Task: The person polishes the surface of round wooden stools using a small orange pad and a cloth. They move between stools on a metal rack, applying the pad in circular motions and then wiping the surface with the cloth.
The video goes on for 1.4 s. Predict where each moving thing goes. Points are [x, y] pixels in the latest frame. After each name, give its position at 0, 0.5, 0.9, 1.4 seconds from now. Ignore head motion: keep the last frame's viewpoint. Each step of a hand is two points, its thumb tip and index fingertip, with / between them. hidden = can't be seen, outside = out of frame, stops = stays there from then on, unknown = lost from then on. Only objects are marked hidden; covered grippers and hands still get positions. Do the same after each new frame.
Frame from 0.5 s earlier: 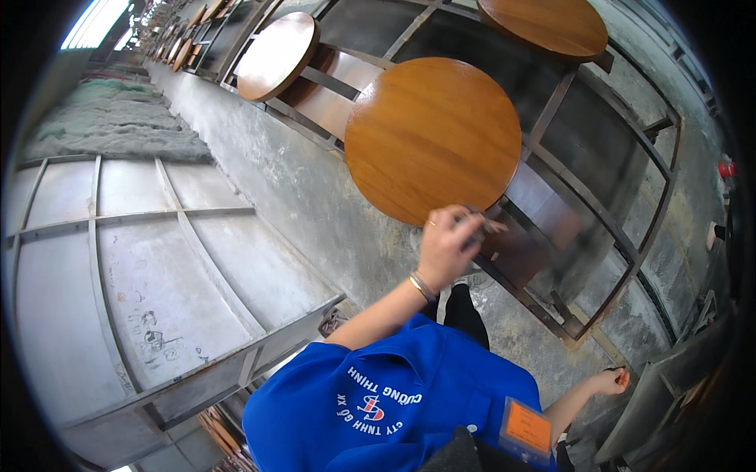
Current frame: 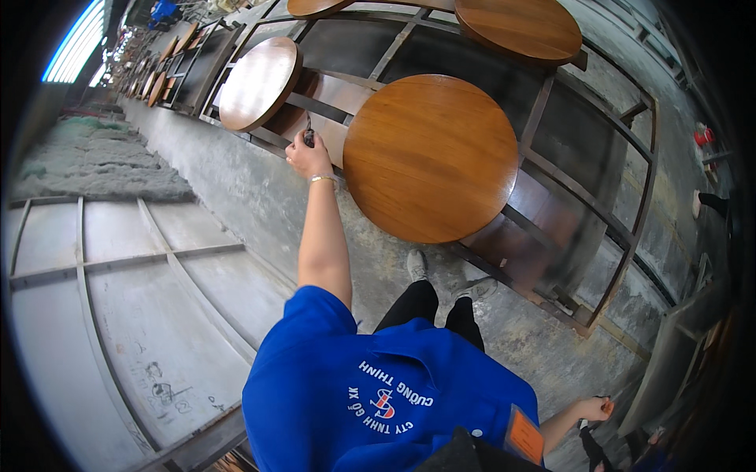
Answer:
dark patterned cloth: [310, 138] [302, 117] [435, 176] [505, 307]
small orange pad: [607, 406] [570, 436] [579, 440] [604, 365]
left hand: [325, 135]/[314, 130] [316, 117]/[305, 113] [446, 196]/[445, 178] [511, 301]/[516, 272]
right hand: [609, 399]/[611, 403] [573, 431]/[575, 436] [580, 431]/[583, 437] [608, 360]/[612, 361]

